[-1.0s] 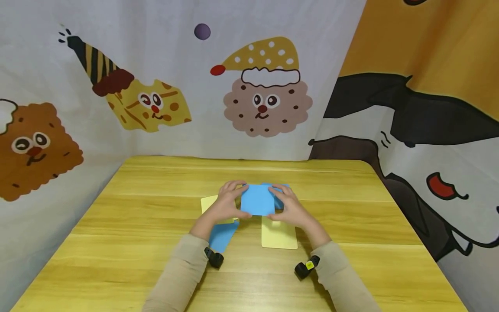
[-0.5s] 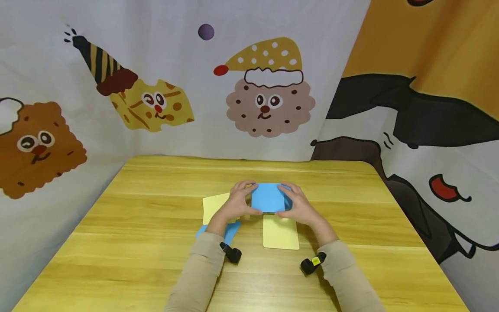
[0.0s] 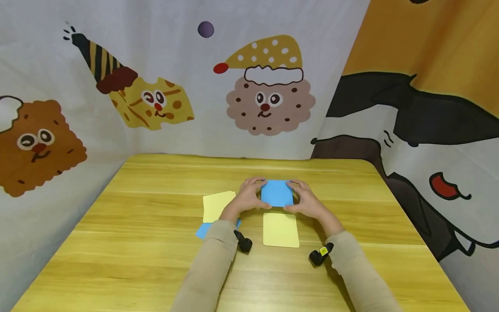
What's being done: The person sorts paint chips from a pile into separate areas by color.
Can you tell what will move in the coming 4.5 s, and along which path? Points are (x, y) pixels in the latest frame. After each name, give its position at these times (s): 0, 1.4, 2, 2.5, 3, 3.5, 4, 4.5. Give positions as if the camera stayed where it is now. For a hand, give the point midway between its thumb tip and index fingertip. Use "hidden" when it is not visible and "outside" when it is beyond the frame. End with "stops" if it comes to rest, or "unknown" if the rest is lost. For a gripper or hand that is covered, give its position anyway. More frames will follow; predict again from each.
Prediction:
left hand: (271, 193) (272, 192) (272, 191) (262, 192) (242, 197) (225, 204) (217, 208) (215, 210)
right hand: (287, 195) (286, 196) (284, 195) (272, 196) (252, 201) (241, 204) unknown

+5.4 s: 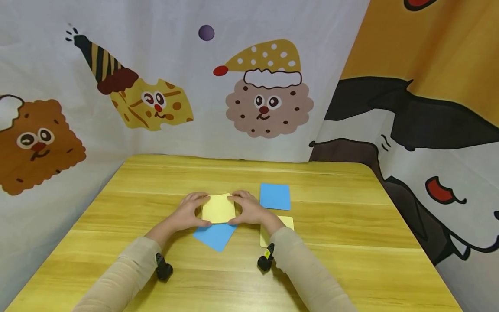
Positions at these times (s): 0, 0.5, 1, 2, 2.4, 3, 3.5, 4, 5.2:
yellow square paint chip: (218, 209) (222, 207) (235, 206) (257, 213) (268, 217) (276, 225) stops
left hand: (211, 211) (215, 209) (227, 208) (251, 215) (262, 219) (271, 227) (271, 231) (271, 233) (227, 207)
right hand: (228, 210) (232, 208) (245, 208) (269, 217) (279, 222) (288, 229) (287, 233) unknown

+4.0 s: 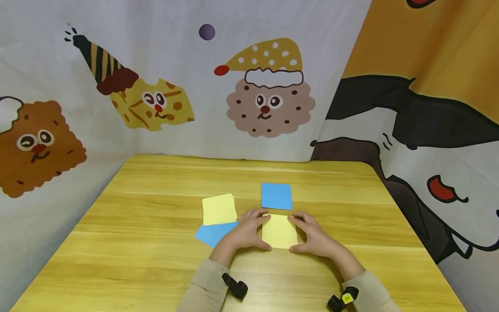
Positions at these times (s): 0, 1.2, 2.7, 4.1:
left hand: (273, 233) (229, 207) (215, 209) (215, 212)

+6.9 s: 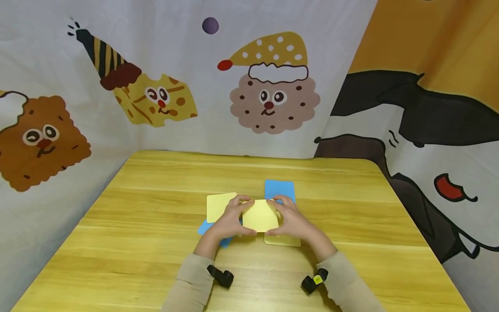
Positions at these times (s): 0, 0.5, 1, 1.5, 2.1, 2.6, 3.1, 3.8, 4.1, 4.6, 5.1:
yellow square paint chip: (260, 216) (271, 220) (280, 225) stops
left hand: (258, 217) (269, 222) (278, 227) (279, 229) (280, 229) (269, 218) (243, 208) (222, 206) (218, 207) stops
right hand: (268, 217) (279, 223) (288, 229) (289, 230) (289, 230) (284, 227) (268, 222) (246, 215) (240, 212) (232, 209) (230, 209)

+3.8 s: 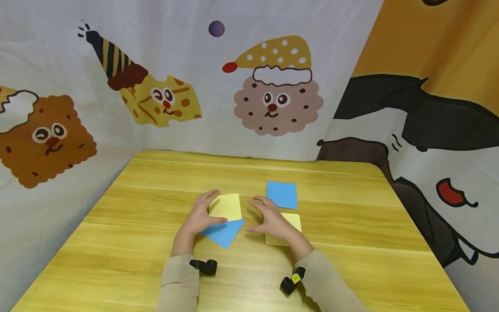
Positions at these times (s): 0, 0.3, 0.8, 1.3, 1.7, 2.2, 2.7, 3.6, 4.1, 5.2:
yellow square paint chip: (226, 207) (226, 207) (224, 207) (225, 208) (224, 209) (226, 210) (237, 207) (266, 216) (276, 222) (285, 229)
left hand: (224, 206) (221, 207) (219, 209) (219, 209) (219, 211) (221, 212) (233, 210) (262, 219) (272, 224) (279, 231)
right hand: (248, 215) (242, 212) (234, 210) (232, 209) (232, 209) (234, 209) (245, 208) (274, 219) (285, 225) (293, 233)

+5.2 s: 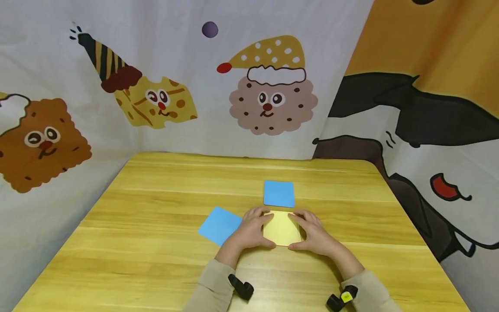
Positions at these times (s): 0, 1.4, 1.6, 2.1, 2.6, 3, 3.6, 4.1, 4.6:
left hand: (277, 230) (244, 218) (237, 217) (221, 218) (213, 221) (216, 225) stops
right hand: (290, 231) (265, 222) (256, 222) (238, 225) (227, 228) stops

